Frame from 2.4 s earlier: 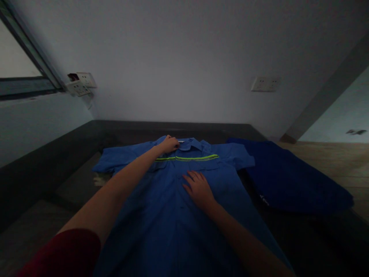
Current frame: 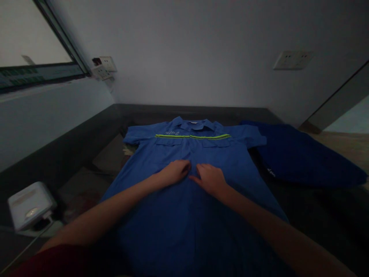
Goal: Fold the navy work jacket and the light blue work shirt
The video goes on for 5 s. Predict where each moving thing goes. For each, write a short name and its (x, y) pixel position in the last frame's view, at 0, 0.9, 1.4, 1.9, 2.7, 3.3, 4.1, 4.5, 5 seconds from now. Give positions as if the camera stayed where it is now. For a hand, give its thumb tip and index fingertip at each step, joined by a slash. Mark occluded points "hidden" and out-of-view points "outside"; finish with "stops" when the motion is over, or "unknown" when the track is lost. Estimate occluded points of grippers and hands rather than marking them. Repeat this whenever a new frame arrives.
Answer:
right hand: (190, 176)/(197, 174) (198, 172)/(195, 170) (199, 172)/(198, 172) (196, 174)/(196, 174) (197, 171)/(195, 175) (197, 172)/(194, 171) (193, 172)/(192, 172) (193, 173)/(192, 174) (192, 175)/(192, 175)

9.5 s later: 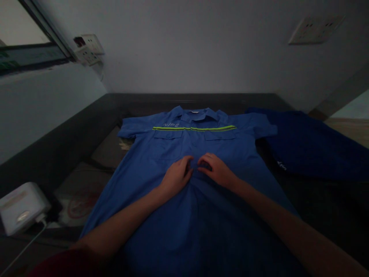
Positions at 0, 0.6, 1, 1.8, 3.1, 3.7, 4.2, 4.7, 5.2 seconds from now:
light blue work shirt: (193, 154) (193, 162) (191, 169) (192, 169) (192, 173) (192, 174) (192, 173) stops
left hand: (191, 170)/(194, 160) (192, 189)/(195, 181) (191, 214)/(192, 208) (193, 213)/(192, 214) (195, 212)/(197, 215) (194, 213)/(197, 217) (194, 215)/(195, 217) (195, 214)/(194, 206) (190, 212)/(191, 200)
right hand: (198, 168)/(198, 166) (208, 214)/(203, 208) (199, 224)/(204, 215) (207, 212)/(203, 207) (208, 215)/(199, 212) (208, 217)/(196, 215) (204, 214)/(199, 215) (201, 214)/(200, 218) (201, 213)/(196, 209)

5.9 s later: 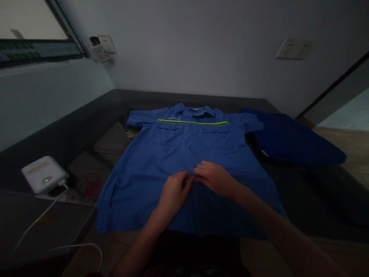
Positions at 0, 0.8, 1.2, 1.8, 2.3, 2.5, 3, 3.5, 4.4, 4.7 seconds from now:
left hand: (192, 178)/(193, 183) (193, 179)/(192, 186) (194, 180)/(192, 184) (192, 180)/(192, 180) (192, 194)/(195, 176) (194, 193)/(198, 176) (189, 190)/(194, 178) (194, 230)/(195, 223) (194, 216)/(191, 220) (194, 216)/(192, 221)
right hand: (194, 179)/(196, 181) (196, 173)/(198, 178) (197, 171)/(199, 177) (203, 171)/(203, 171) (213, 195)/(209, 178) (215, 196)/(211, 182) (199, 231)/(200, 225) (209, 211)/(209, 214) (204, 215)/(199, 213) (206, 213)/(201, 214)

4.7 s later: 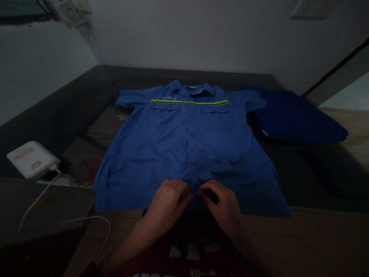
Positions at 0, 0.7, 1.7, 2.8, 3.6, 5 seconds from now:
right hand: (203, 191)/(197, 192) (203, 190)/(195, 189) (202, 190)/(193, 186) (198, 191)/(193, 192) (195, 190)/(192, 197) (193, 187)/(192, 194)

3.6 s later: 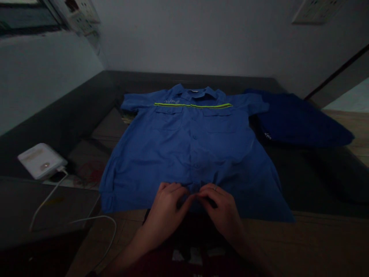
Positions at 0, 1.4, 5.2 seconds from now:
light blue work shirt: (192, 136) (192, 136) (188, 128)
left hand: (191, 195)/(189, 203) (189, 195)/(190, 199) (195, 161)/(210, 155)
right hand: (199, 193)/(195, 200) (196, 190)/(195, 197) (189, 94)/(192, 97)

